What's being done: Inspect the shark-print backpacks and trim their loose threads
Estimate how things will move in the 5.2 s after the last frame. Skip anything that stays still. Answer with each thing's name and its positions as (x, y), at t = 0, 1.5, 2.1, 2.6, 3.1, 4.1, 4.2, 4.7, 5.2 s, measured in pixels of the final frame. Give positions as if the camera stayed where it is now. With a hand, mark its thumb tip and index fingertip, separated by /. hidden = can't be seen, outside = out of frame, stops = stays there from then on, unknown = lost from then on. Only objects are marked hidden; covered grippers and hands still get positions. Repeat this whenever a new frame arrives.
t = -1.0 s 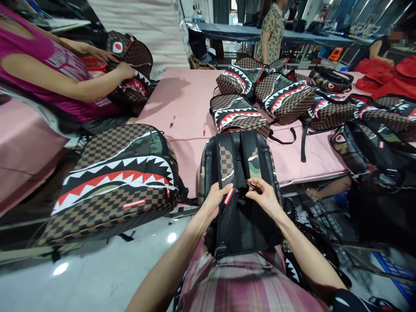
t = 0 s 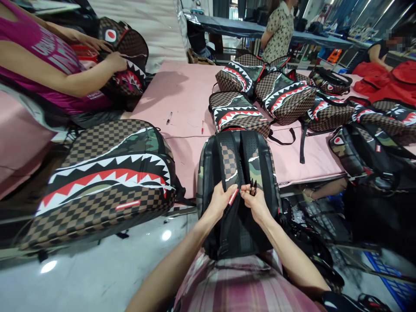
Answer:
small black thread snips: (253, 187) (241, 203) (245, 196) (250, 199) (248, 188) (248, 191) (248, 193) (251, 192) (242, 207)
left hand: (239, 185)/(237, 180) (239, 186)/(237, 186) (236, 187)/(237, 185) (235, 188)/(238, 189) (238, 188)/(239, 183) (238, 189)/(238, 185) (238, 189)/(238, 185) (237, 188)/(237, 184) (234, 188)/(233, 187)
right hand: (241, 191)/(242, 190) (246, 195)/(240, 197) (245, 193)/(238, 191) (246, 197)/(243, 201) (239, 193)/(244, 196) (240, 192)/(241, 199) (241, 194)/(241, 200) (241, 191)/(241, 196) (230, 212)/(234, 210)

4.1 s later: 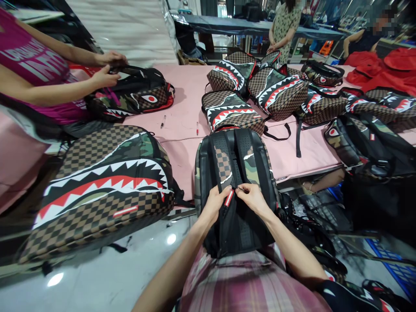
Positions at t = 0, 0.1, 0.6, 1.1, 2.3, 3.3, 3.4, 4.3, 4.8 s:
small black thread snips: (244, 189) (244, 190) (247, 189) (239, 205) (279, 196) (281, 199) (280, 199) (281, 197) (263, 208)
left hand: (234, 187)/(234, 183) (234, 188)/(234, 183) (233, 187)/(233, 182) (229, 186)/(230, 185) (216, 213)/(217, 213) (261, 192)/(265, 189) (262, 192)/(263, 191) (262, 191)/(259, 187) (263, 192)/(259, 187)
right hand: (237, 191)/(238, 197) (237, 192)/(238, 198) (237, 190)/(238, 194) (228, 211)/(231, 208) (266, 199)/(267, 198) (268, 200)/(267, 204) (266, 200)/(266, 204) (269, 197)/(269, 203) (269, 200)/(264, 200)

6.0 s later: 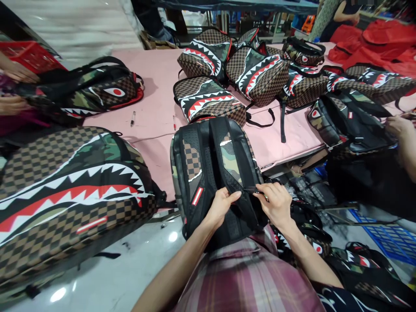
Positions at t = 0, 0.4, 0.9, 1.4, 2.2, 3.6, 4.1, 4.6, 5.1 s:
checkered shark-print backpack with black back: (218, 182) (218, 182) (218, 184) (219, 182) (219, 184) (223, 159) (227, 166) (226, 168) (220, 171)
small black thread snips: (255, 192) (253, 191) (254, 190) (266, 187) (259, 189) (271, 134) (274, 139) (274, 141) (277, 148)
left hand: (244, 193)/(244, 191) (244, 193)/(244, 191) (243, 194)/(244, 192) (243, 193)/(243, 193) (209, 209)/(212, 207) (236, 97)/(229, 106) (235, 101)/(232, 108) (215, 135)/(207, 117) (155, 134)/(161, 135)
right hand: (257, 192)/(256, 188) (257, 192)/(257, 188) (255, 192)/(254, 189) (259, 193)/(260, 186) (250, 186)/(248, 183) (265, 133)/(254, 142) (265, 138)/(255, 144) (265, 142)/(256, 146) (265, 148)/(258, 151)

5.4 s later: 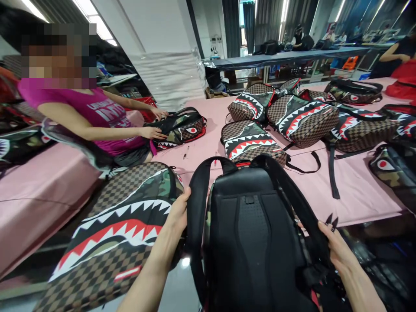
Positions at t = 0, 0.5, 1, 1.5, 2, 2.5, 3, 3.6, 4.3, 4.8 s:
checkered shark-print backpack with black back: (255, 243) (253, 245) (248, 250) (240, 240) (248, 235) (252, 242) (258, 255) (258, 266) (264, 267) (261, 264)
small black thread snips: (332, 224) (333, 244) (270, 196) (222, 159) (230, 153) (230, 157) (275, 196) (263, 239) (286, 276) hidden
left hand: (192, 190)/(204, 192) (191, 188)/(207, 188) (190, 186)/(205, 188) (184, 193)/(192, 189) (188, 187)/(194, 186) (215, 202)/(222, 191) (245, 203)/(245, 197) (250, 200)/(242, 205) (250, 262)/(254, 258) (248, 255)/(253, 253)
right hand: (314, 221)/(305, 219) (314, 239)/(312, 230) unknown

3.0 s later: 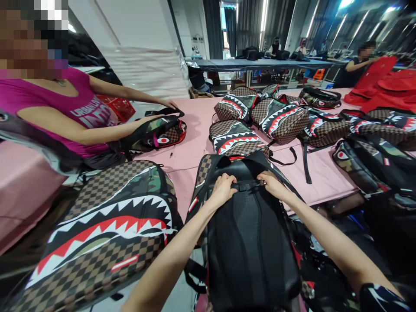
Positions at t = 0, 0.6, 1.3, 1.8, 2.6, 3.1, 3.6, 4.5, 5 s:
checkered shark-print backpack with black back: (249, 230) (249, 237) (254, 238) (252, 237) (251, 238) (256, 243) (254, 241) (254, 238) (253, 237)
small black thread snips: (261, 182) (252, 215) (272, 241) hidden hidden hidden hidden hidden hidden
left hand: (236, 190)/(236, 184) (240, 187)/(234, 192) (243, 236)/(246, 234) (240, 231)/(245, 230) (239, 222)/(242, 220) (245, 208)/(244, 212) (241, 204)/(241, 208) unknown
right hand: (265, 182)/(255, 180) (247, 206)/(251, 207) (270, 229)/(259, 225) (253, 213)/(255, 208) (249, 202)/(248, 202) (256, 206)/(256, 204) (252, 211)/(252, 210) (252, 205)/(252, 205) (252, 204)/(251, 205)

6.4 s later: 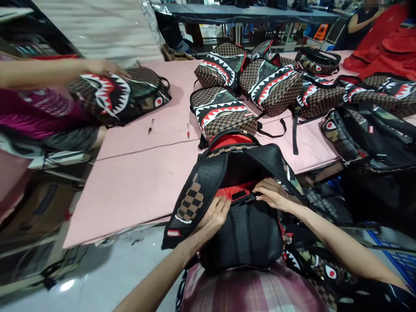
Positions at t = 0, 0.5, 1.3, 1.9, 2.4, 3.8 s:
checkered shark-print backpack with black back: (239, 208) (232, 196) (229, 200) (228, 196) (230, 202) (231, 203)
small black thread snips: hidden (255, 180) (287, 243) (284, 251) (283, 260) (269, 262)
left hand: (222, 209)/(230, 201) (212, 187)/(220, 174) (239, 206)/(239, 207) (202, 257)/(210, 240) (256, 256)/(259, 248) (256, 255)/(256, 257)
right hand: (257, 199)/(252, 194) (258, 185)/(255, 179) (278, 244)/(279, 246) (274, 248)/(278, 261) (275, 263)/(279, 247) (268, 265)/(269, 259)

